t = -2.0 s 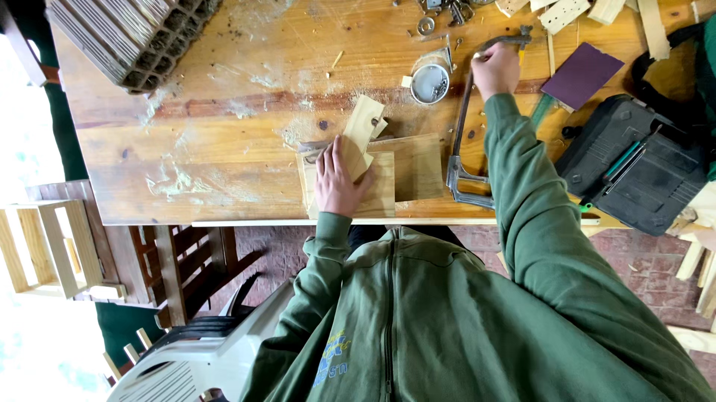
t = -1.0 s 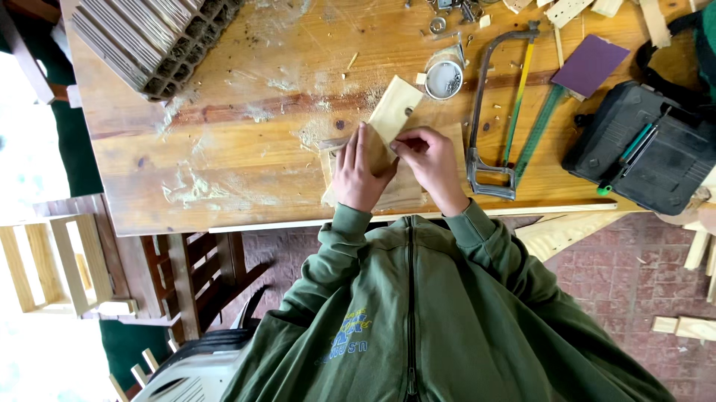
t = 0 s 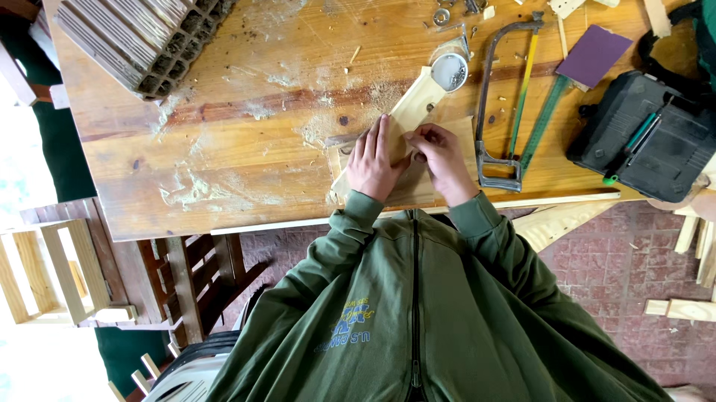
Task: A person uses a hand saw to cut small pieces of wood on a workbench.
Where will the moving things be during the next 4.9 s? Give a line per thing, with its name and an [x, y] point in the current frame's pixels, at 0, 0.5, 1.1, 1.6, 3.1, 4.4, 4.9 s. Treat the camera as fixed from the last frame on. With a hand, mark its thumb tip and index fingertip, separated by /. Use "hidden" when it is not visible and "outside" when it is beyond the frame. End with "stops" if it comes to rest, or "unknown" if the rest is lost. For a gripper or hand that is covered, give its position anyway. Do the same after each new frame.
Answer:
pale wooden plank with knots: [392, 131] [388, 129] [387, 126] [384, 122] [385, 152] [375, 147] [376, 144]
hacksaw with yellow-green blade: [506, 106] [506, 106] [506, 106] [506, 106] [543, 103] [421, 139] [422, 129]
left hand: [410, 157]/[383, 117] [408, 152]/[376, 112] [409, 150]/[373, 111] [402, 147]/[368, 110] [403, 174]/[385, 146] [371, 122]/[366, 137] [373, 121]/[364, 136]
right hand: [403, 134]/[408, 136] [404, 130]/[409, 130] [403, 130]/[405, 123] [425, 118]/[428, 120] [533, 159]/[548, 155] [438, 174]/[439, 188] [441, 148]/[440, 162]

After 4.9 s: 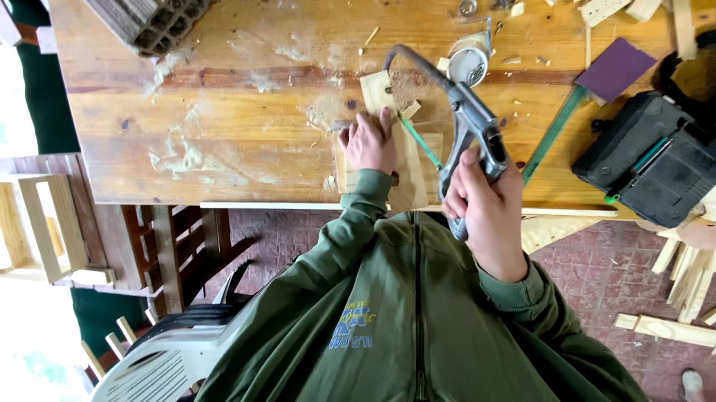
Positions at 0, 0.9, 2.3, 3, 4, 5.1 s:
pale wooden plank with knots: [387, 136] [388, 138] [389, 139] [390, 144] [396, 148] [391, 140]
hacksaw with yellow-green blade: [445, 128] [450, 127] [447, 128] [545, 140] [571, 134] [434, 143]
left hand: [388, 111]/[376, 126] [386, 112]/[378, 128] [379, 112]/[375, 120] [395, 131]/[395, 130] [398, 145]/[387, 123] [392, 117]/[380, 130]
right hand: [465, 153]/[462, 167] [486, 135]/[479, 150] [466, 145]/[460, 158] [569, 180]/[547, 194] [570, 215]/[559, 226] [445, 174]/[443, 191]

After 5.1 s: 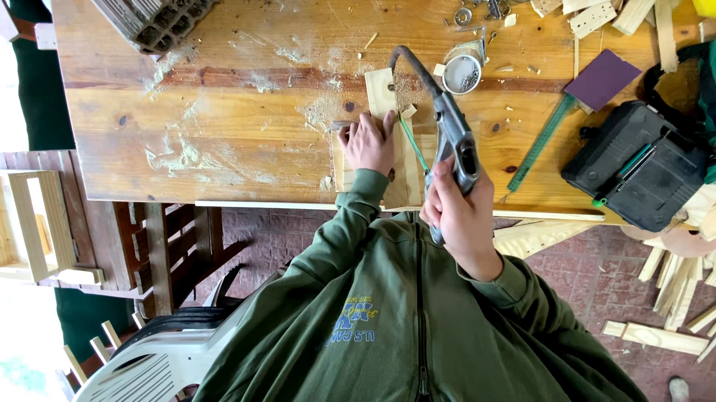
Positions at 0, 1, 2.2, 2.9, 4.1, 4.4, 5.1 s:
hacksaw with yellow-green blade: [434, 128] [414, 117] [418, 121] [415, 104] [414, 113] [417, 104] [420, 111]
right hand: [443, 163]/[440, 180] [411, 171]/[421, 181] [410, 162]/[418, 176] [411, 143]/[416, 155] [433, 174]/[419, 193] [428, 136]/[415, 160] [447, 167]/[422, 171]

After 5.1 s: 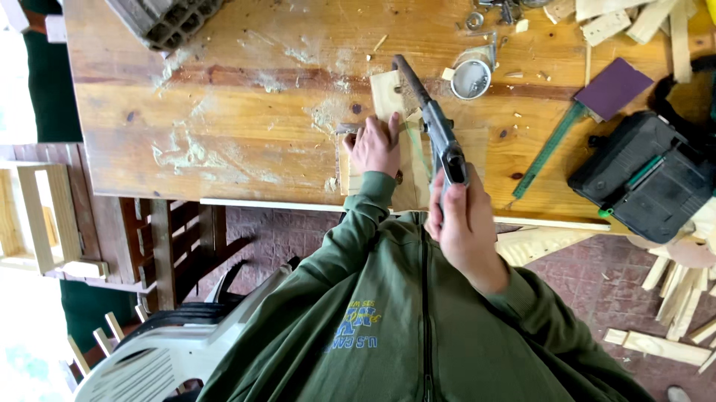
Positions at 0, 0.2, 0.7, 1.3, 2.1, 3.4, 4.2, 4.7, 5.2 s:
pale wooden plank with knots: [397, 138] [396, 141] [400, 140] [398, 135] [397, 138] [413, 144] [409, 143] [402, 136] [397, 129]
hacksaw with yellow-green blade: [431, 125] [424, 113] [422, 114] [427, 110] [424, 111] [445, 116] [447, 119] [440, 107] [431, 117]
left hand: [395, 116]/[386, 131] [395, 117]/[384, 133] [399, 116]/[384, 131] [400, 117]/[386, 131] [402, 114]/[389, 128] [376, 181]/[386, 148] [417, 127]/[393, 131] [410, 115]/[393, 124] [395, 103]/[387, 117]
right hand: [456, 183]/[429, 184] [437, 159]/[420, 176] [432, 167]/[419, 183] [442, 163]/[421, 181] [439, 154]/[420, 172] [464, 157]/[435, 170] [462, 156]/[437, 167] [459, 148]/[432, 157] [444, 162]/[423, 174]

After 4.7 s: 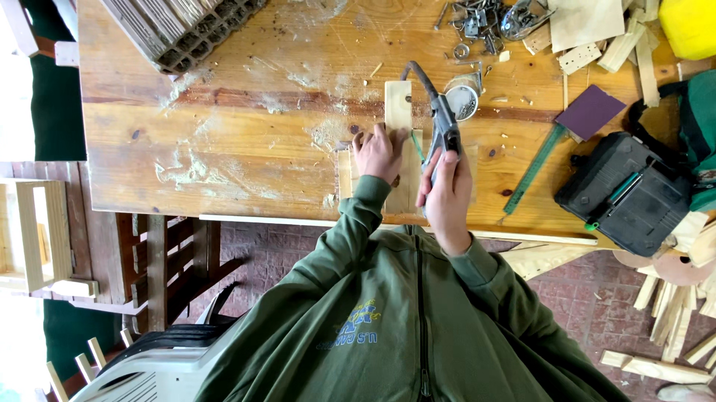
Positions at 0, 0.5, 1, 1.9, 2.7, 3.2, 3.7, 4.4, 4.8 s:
pale wooden plank with knots: [399, 145] [395, 139] [393, 133] stops
hacksaw with yellow-green blade: [434, 117] [426, 122] [426, 113] [419, 118] [423, 120] [428, 119] [406, 120] [424, 112] [417, 110]
left hand: [405, 129]/[390, 139] [391, 119]/[384, 132] [395, 115]/[386, 129] [396, 119]/[384, 130] [394, 117]/[383, 129] [392, 119]/[384, 131] [394, 121]/[381, 131] [393, 117]/[385, 130] [396, 123]/[386, 135]
right hand: [453, 153]/[428, 163] [440, 163]/[421, 176] [443, 155]/[421, 174] [423, 161]/[414, 170] [439, 174]/[421, 190] [427, 174]/[418, 177] [404, 172]/[398, 180] [434, 146]/[426, 157] [424, 148]/[421, 151]

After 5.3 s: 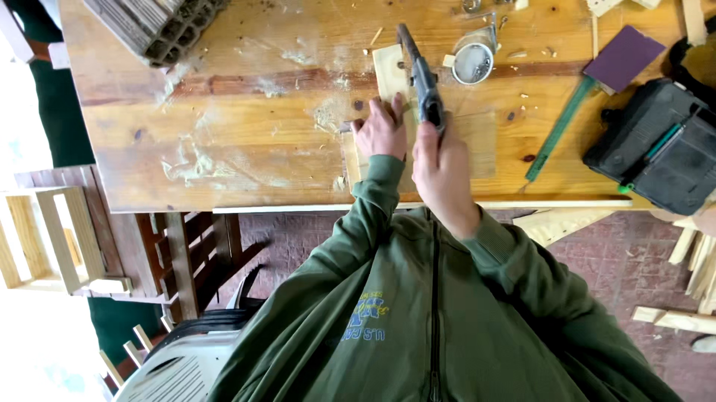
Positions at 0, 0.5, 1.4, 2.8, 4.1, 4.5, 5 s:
pale wooden plank with knots: [399, 116] [404, 118] [403, 118] [389, 151] [415, 123] [404, 141] [426, 151]
hacksaw with yellow-green blade: [422, 85] [427, 91] [432, 85] [520, 106] [542, 118] [530, 121] [529, 126]
left hand: [400, 95]/[390, 110] [405, 99]/[393, 113] [403, 96]/[393, 110] [390, 139]/[413, 135] [406, 122]/[396, 107] [396, 152]/[387, 158] [387, 177]/[407, 153]
right hand: [432, 124]/[424, 139] [432, 142]/[427, 152] [448, 98]/[432, 110] [577, 107]/[577, 123] [550, 201]/[548, 215] [546, 205]/[548, 222] [552, 209]/[553, 218]

